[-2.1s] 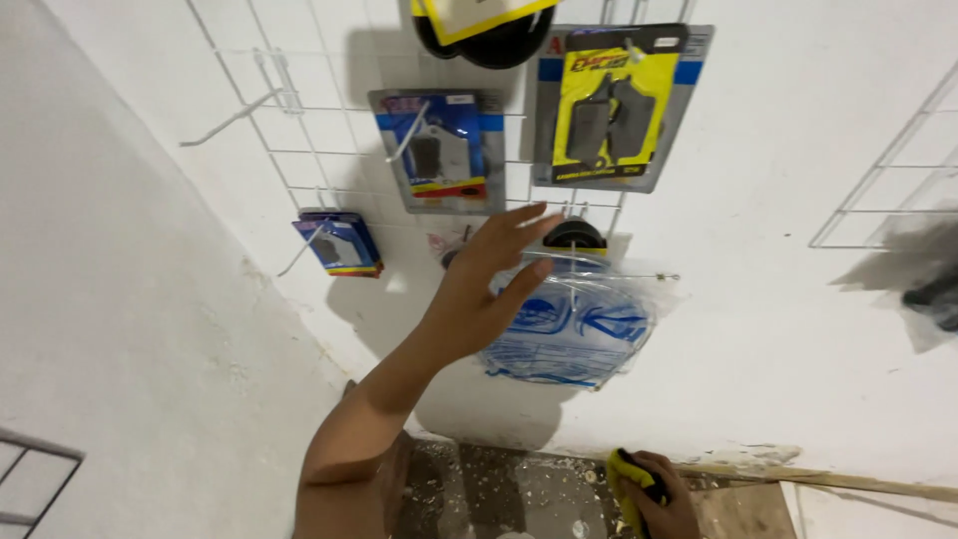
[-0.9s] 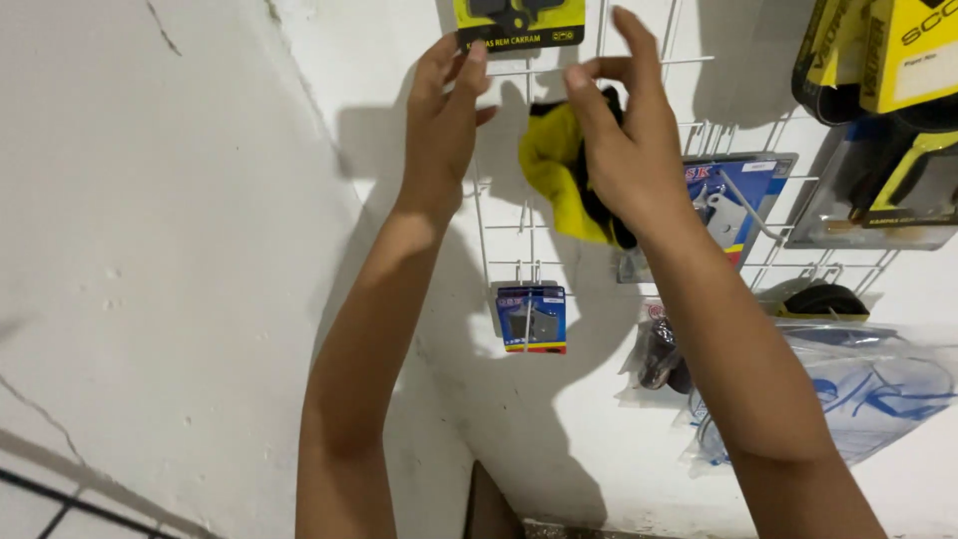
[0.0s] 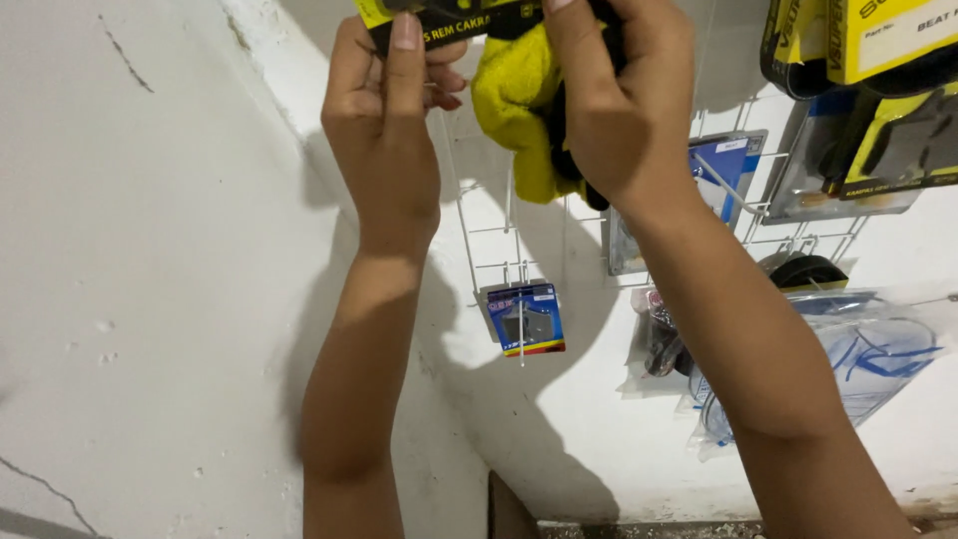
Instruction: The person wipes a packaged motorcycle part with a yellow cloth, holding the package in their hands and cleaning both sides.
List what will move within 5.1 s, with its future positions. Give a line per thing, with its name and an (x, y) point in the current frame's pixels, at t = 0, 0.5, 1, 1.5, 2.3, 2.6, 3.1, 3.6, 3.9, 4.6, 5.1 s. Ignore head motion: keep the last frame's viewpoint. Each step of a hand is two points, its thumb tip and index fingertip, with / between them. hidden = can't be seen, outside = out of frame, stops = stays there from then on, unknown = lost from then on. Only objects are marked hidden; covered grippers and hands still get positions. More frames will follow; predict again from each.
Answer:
yellow brake pad package: (449, 7) (592, 203) (643, 498) (638, 535) outside outside outside (651, 538) (667, 527) (659, 533) (656, 527)
yellow and black cloth: (536, 108) (663, 357) outside outside outside outside outside (689, 537) (707, 528) (754, 518) (747, 525)
left hand: (407, 41)/(427, 36) (564, 301)/(559, 238) outside/(630, 536) outside outside outside outside outside outside/(664, 513) outside outside
right hand: outside/(533, 9) (683, 291)/(670, 293) outside outside outside/(819, 532) outside outside outside/(668, 522) (679, 529)/(678, 507) (734, 522)/(748, 486) (734, 531)/(737, 493)

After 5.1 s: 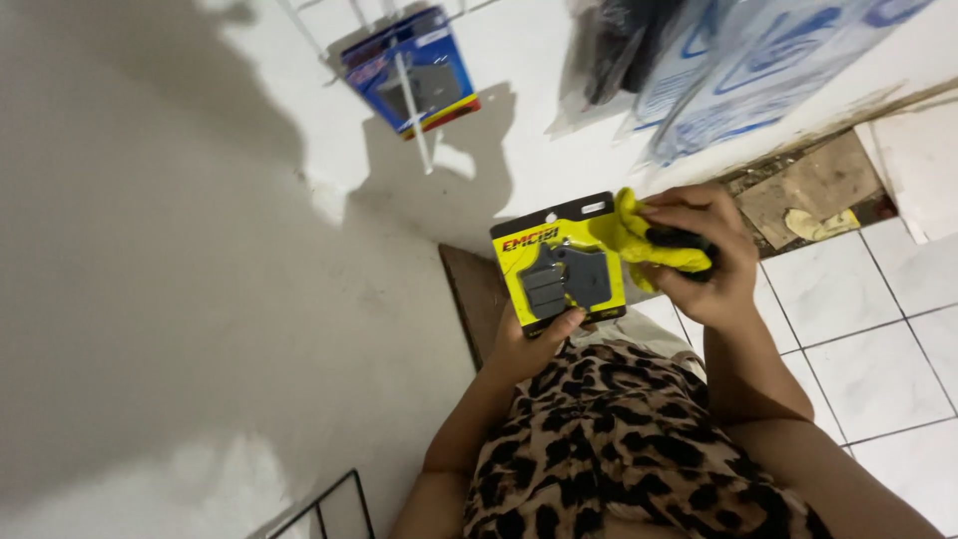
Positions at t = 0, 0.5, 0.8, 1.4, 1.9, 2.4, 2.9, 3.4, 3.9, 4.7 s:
yellow brake pad package: (561, 265) (594, 268) (580, 266) (548, 278) (557, 262) (553, 255) (571, 266) (562, 254) (564, 257) (573, 265)
yellow and black cloth: (656, 243) (705, 241) (660, 252) (700, 217) (727, 207) (722, 217) (688, 219) (702, 219) (693, 222) (696, 226)
left hand: (588, 323)/(578, 291) (600, 311)/(602, 294) (590, 312)/(590, 303) (571, 322)/(557, 303) (593, 332)/(590, 310) (584, 318)/(586, 303) (606, 325)/(599, 307) (587, 314)/(578, 285) (584, 312)/(567, 283) (573, 312)/(577, 302)
right hand: (641, 251)/(648, 214) (678, 260)/(693, 222) (657, 292)/(638, 240) (673, 239)/(685, 197) (707, 226)/(734, 176) (699, 234)/(724, 187) (662, 223)/(683, 188) (679, 223)/(701, 189) (672, 226)/(691, 193) (680, 247)/(693, 198)

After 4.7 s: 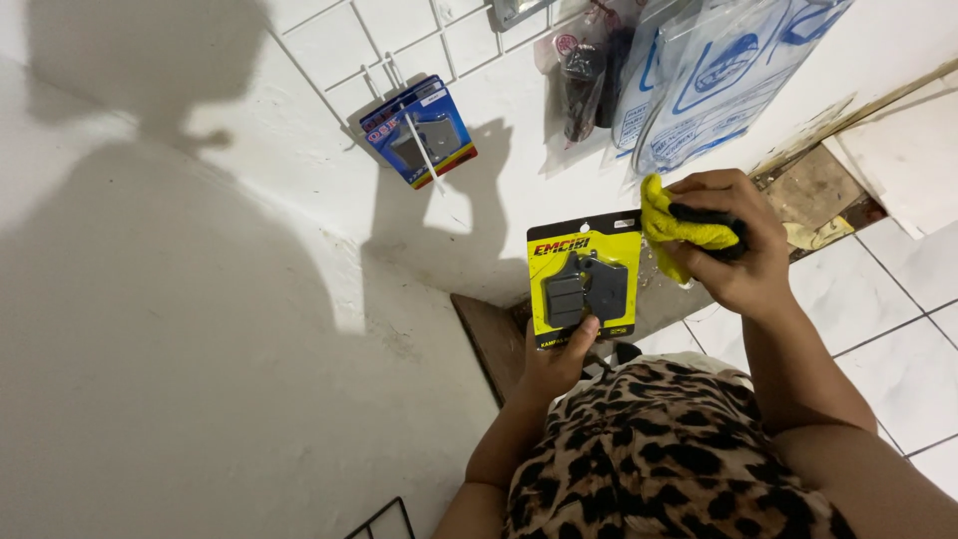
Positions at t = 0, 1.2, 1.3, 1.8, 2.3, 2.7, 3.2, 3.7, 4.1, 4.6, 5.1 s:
yellow brake pad package: (584, 280) (585, 279) (588, 282) (589, 277) (590, 278) (588, 273) (586, 288) (594, 290) (591, 287) (598, 279) (596, 263)
yellow and black cloth: (687, 228) (686, 226) (685, 229) (685, 228) (685, 228) (684, 245) (638, 252) (624, 261) (619, 275) (624, 269) (588, 317)
left hand: (590, 324)/(593, 314) (595, 325)/(598, 316) (596, 326)/(599, 319) (600, 324)/(603, 317) (602, 323)/(605, 310) (601, 317)/(604, 304) (603, 327)/(602, 309) (604, 326)/(610, 322) (599, 322)/(607, 316) (610, 316)/(610, 310) (611, 331)/(607, 334)
right hand: (678, 249)/(679, 203) (674, 249)/(679, 205) (673, 250)/(681, 206) (669, 248)/(678, 205) (669, 247)/(682, 206) (665, 267)/(672, 220) (621, 267)/(626, 237) (615, 288)/(614, 245) (617, 324)/(602, 268) (612, 295)/(608, 255) (613, 358)/(568, 306)

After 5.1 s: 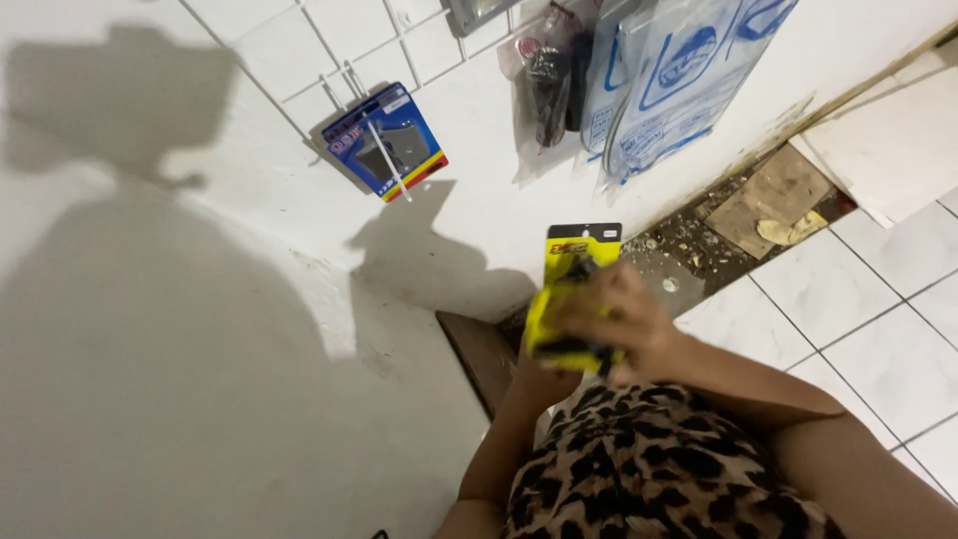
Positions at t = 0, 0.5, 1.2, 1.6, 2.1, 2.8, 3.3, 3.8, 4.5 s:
yellow brake pad package: (576, 277) (582, 303) (581, 306) (576, 310) (571, 301) (575, 292) (574, 302) (561, 291) (571, 297)
yellow and black cloth: (572, 332) (596, 288) (604, 283) (595, 279) (593, 283) (589, 293) (600, 270) (589, 291) (599, 292)
left hand: (596, 343)/(592, 346) (596, 337)/(576, 350) (595, 335)/(580, 356) (584, 332)/(577, 358) (583, 330)/(575, 353) (584, 333)/(573, 350) (584, 334)/(576, 353) (576, 327)/(574, 340) (581, 331)/(572, 348)
right hand: (599, 372)/(551, 323) (618, 354)/(575, 298) (616, 345)/(581, 288) (591, 336)/(566, 284) (578, 326)/(566, 281) (600, 355)/(560, 297) (576, 300)/(573, 266) (577, 305)/(571, 272) (579, 306)/(572, 280)

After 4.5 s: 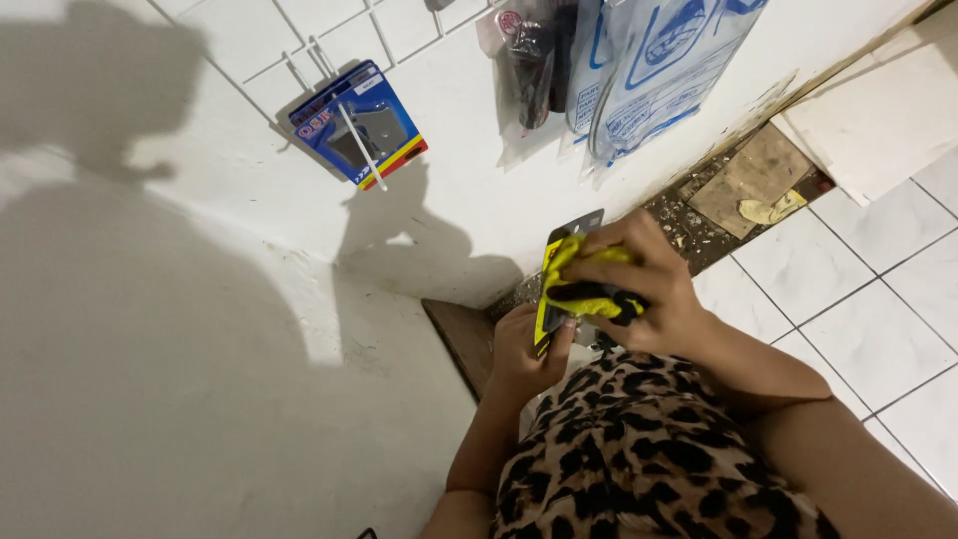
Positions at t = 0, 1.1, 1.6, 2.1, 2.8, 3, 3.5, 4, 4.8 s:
yellow brake pad package: (561, 284) (540, 280) (547, 282) (554, 299) (548, 297) (561, 299) (542, 293) (529, 279) (533, 281)
yellow and black cloth: (590, 280) (653, 183) (605, 258) (610, 278) (618, 263) (612, 248) (601, 247) (598, 253) (593, 254)
left hand: (572, 320)/(563, 337) (556, 325)/(559, 304) (562, 325)/(569, 321) (571, 334)/(570, 323) (558, 345)/(559, 326) (568, 342)/(572, 343) (547, 340)/(547, 313) (541, 327)/(544, 307) (545, 321)/(559, 330)
right hand: (570, 294)/(563, 268) (635, 193)/(638, 165) (590, 279)/(583, 243) (599, 306)/(589, 263) (597, 286)/(594, 249) (588, 275)/(577, 239) (583, 273)/(568, 248) (590, 279)/(567, 258) (578, 281)/(560, 251)

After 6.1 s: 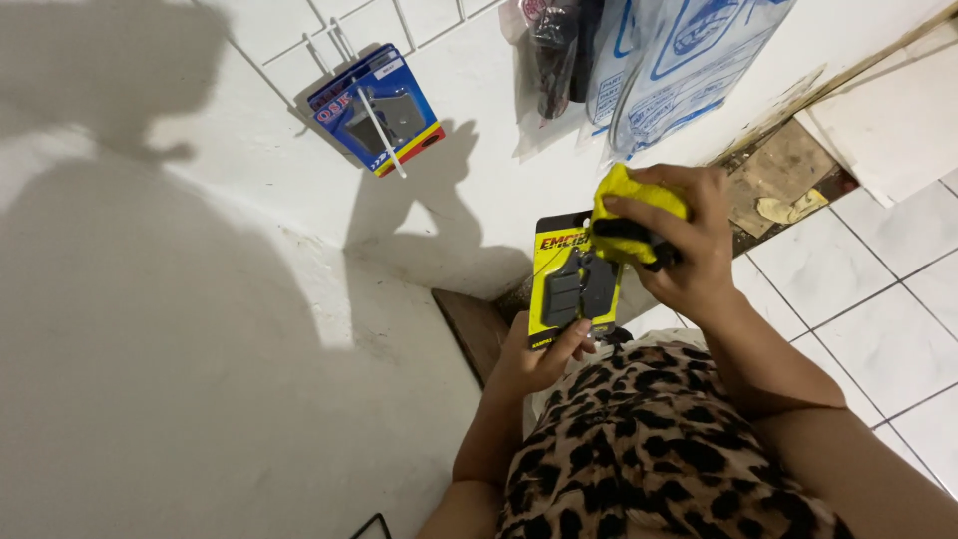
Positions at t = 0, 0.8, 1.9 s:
yellow brake pad package: (576, 279) (548, 274) (551, 270)
yellow and black cloth: (636, 217) (621, 226) (576, 273)
left hand: (579, 324)/(587, 315) (565, 318)/(566, 320) (568, 321)/(570, 328)
right hand: (607, 240)/(601, 204) (590, 249)/(589, 208) (567, 323)/(545, 277)

